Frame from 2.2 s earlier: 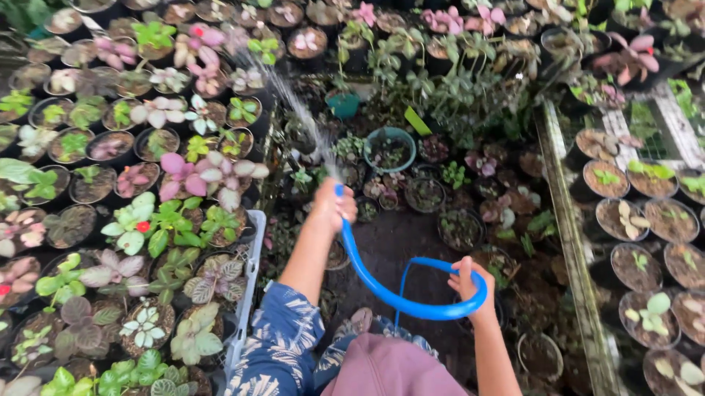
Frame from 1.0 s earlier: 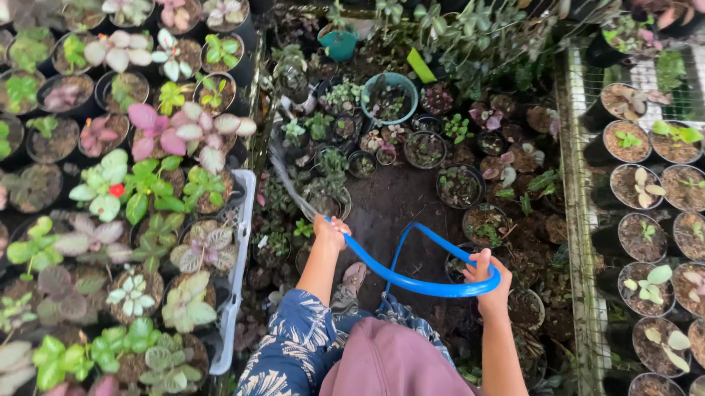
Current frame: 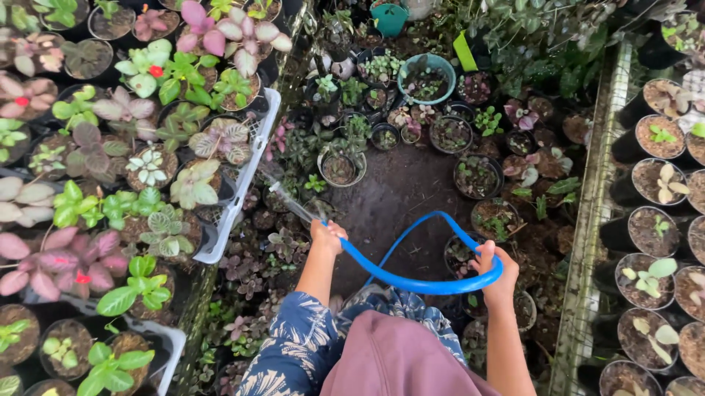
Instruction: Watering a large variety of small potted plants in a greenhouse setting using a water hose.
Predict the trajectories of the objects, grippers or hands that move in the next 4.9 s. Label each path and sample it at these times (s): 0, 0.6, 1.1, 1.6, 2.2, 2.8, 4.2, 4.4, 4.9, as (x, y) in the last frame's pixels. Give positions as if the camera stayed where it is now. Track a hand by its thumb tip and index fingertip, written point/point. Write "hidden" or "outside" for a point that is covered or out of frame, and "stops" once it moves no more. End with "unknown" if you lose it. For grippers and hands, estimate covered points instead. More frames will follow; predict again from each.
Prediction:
blue water hose: (419, 286) (386, 388) outside outside outside outside outside outside outside
left hand: (321, 215)/(330, 222) (309, 287)/(317, 298) (284, 330)/(296, 346) (278, 373)/(289, 377) (304, 388)/outside outside outside (351, 372)/(357, 390) (346, 304)/(350, 314)
right hand: (489, 243)/(477, 249) (444, 317)/(434, 319) (437, 369)/(426, 369) (431, 376)/(424, 380) (455, 377)/(447, 376) outside outside outside outside

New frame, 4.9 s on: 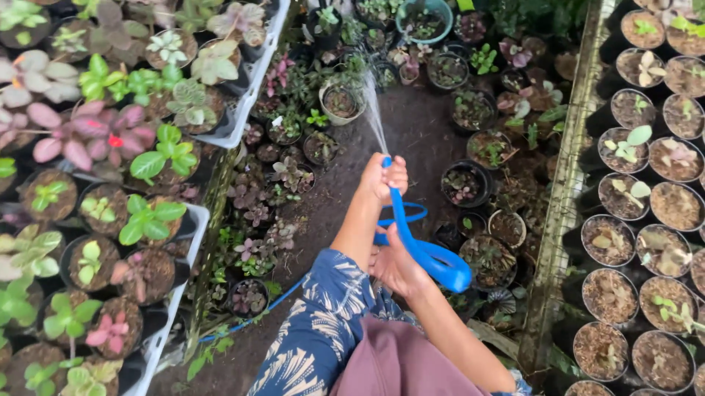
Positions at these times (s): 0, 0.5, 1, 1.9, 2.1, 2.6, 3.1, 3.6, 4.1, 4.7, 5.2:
blue water hose: (430, 264) (427, 257) (413, 241) (455, 229) (451, 212) (435, 149) (438, 139) (443, 166) (448, 250) (449, 268) (451, 271)
left hand: (389, 155)/(395, 161) (374, 170)/(380, 177) (364, 166)/(367, 171) (480, 144)/(476, 152) (470, 123)/(467, 130) (483, 89)/(474, 97) (470, 83)/(464, 90) (463, 111)/(455, 116) (462, 190)/(454, 198) (468, 207)/(458, 215) (473, 207)/(464, 217)
right hand: (396, 224)/(366, 227) (487, 191)/(472, 184) (481, 185)/(477, 190) (546, 184)/(518, 182) (531, 177)/(504, 180) (493, 150)/(470, 164) (477, 167)/(458, 178) (483, 199)/(468, 213) (480, 289)/(467, 303) (483, 307)/(475, 322) (480, 308)/(473, 322)

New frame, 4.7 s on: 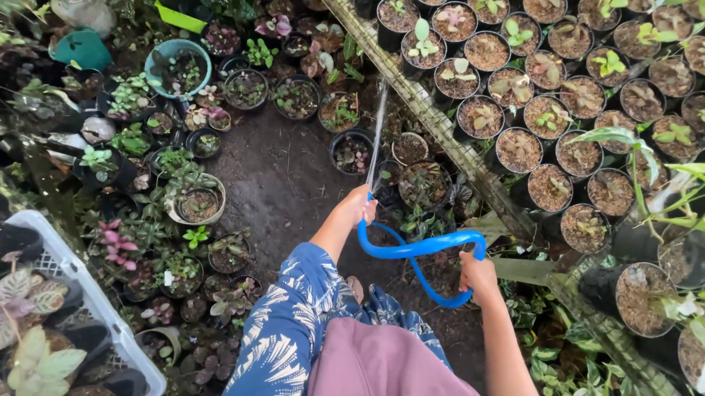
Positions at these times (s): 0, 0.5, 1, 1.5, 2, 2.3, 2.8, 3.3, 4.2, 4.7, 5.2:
blue water hose: (412, 251) (415, 251) (418, 264) (414, 275) (435, 300) (450, 329) (459, 346) (455, 336) (472, 348) (489, 330) (502, 319)
left hand: (373, 188)/(374, 202) (376, 184)/(380, 200) (386, 217)/(386, 230) (380, 223)/(375, 236) (402, 233)/(403, 247) (430, 278)/(427, 291) (434, 294)/(432, 308) (418, 290)/(421, 304) (458, 286)/(456, 299) (452, 309)/(449, 317) (463, 302)/(460, 317)
right hand: (461, 253)/(468, 272) (460, 257)/(468, 273) (459, 263)/(466, 281) (460, 281)/(464, 299) (484, 317)/(488, 337) (494, 334)/(498, 353) (501, 345)/(504, 367) (499, 348)/(503, 367) (505, 342)/(509, 356) (553, 319)/(547, 332) (576, 302)/(569, 317)

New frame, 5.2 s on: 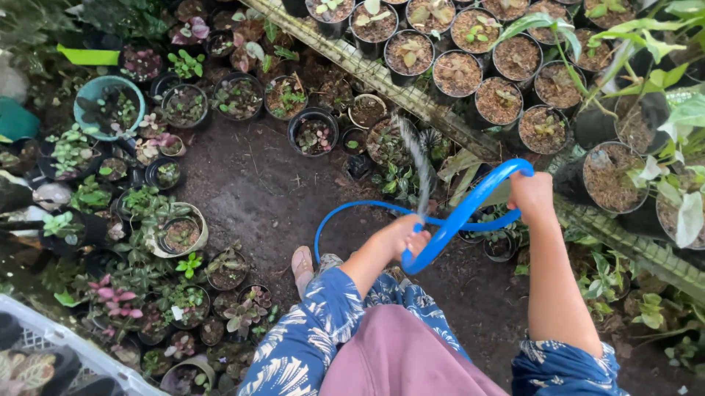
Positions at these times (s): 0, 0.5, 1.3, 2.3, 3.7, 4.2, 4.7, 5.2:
blue water hose: (458, 218) (416, 209) (365, 200) (391, 222) (271, 174) (247, 155) stops
left hand: (425, 219)/(424, 232) (340, 198)/(345, 210) (299, 205)/(303, 213) (342, 219)/(343, 228) (189, 196)/(195, 198) (179, 188)/(185, 188) (158, 173)/(167, 175) (160, 156)/(169, 160)
right hand: (512, 172)/(510, 189) (478, 151)/(478, 168) (410, 150)/(418, 164) (435, 174)/(440, 187) (324, 125)/(339, 136) (294, 108)/(311, 117) (289, 107)/(304, 116) (299, 110)/(313, 120)

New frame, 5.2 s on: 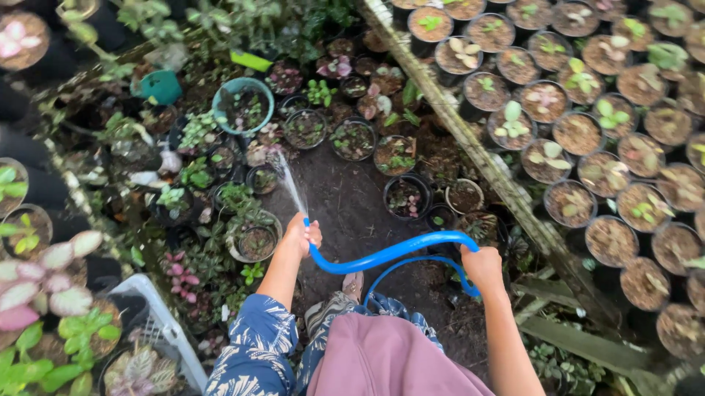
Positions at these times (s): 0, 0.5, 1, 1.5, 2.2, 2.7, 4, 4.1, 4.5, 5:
blue water hose: (390, 253) (483, 350) (522, 374) (494, 341) (449, 284) (458, 258) (492, 229) (493, 228) (497, 246) (504, 252)
left hand: (306, 213)/(315, 223) (499, 231)/(494, 247) (502, 251)/(504, 267) (461, 223)/(464, 240) (454, 167)/(451, 184) (468, 132)/(467, 148) (524, 89)/(521, 106) (524, 89)/(520, 105) (543, 112)/(537, 130) (561, 119)/(553, 137)
right hand: (463, 246)/(470, 259) (559, 330)/(550, 338) (603, 392)/outside (571, 328)/(566, 336) (514, 244)/(513, 262) (520, 248)/(519, 266) (537, 258)/(535, 262) (535, 260)/(535, 268) (545, 258)/(536, 268) (550, 266)/(536, 269)

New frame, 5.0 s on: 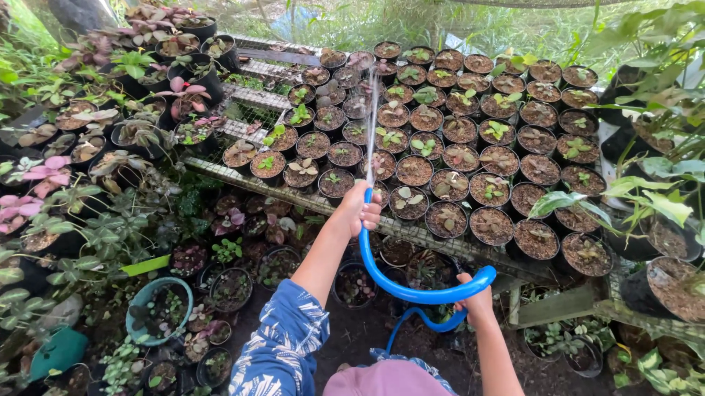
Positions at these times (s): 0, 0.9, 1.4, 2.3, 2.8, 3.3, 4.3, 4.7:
blue water hose: (419, 296) (436, 316) (444, 307) (467, 313) (479, 323) (463, 319) (442, 332) (409, 313)
left hand: (371, 185)/(376, 199) (406, 208)/(408, 222) (407, 191)/(412, 205) (441, 192)/(445, 207) (460, 200)/(462, 214) (431, 202)/(434, 216) (404, 216)/(408, 231) (350, 216)/(357, 230)
right hand: (459, 275)/(454, 285) (470, 278)/(480, 295) (478, 284)/(483, 300) (491, 288)/(498, 304) (494, 292)/(501, 309) (483, 290)/(491, 305) (456, 282)/(466, 298) (444, 280)/(448, 293)

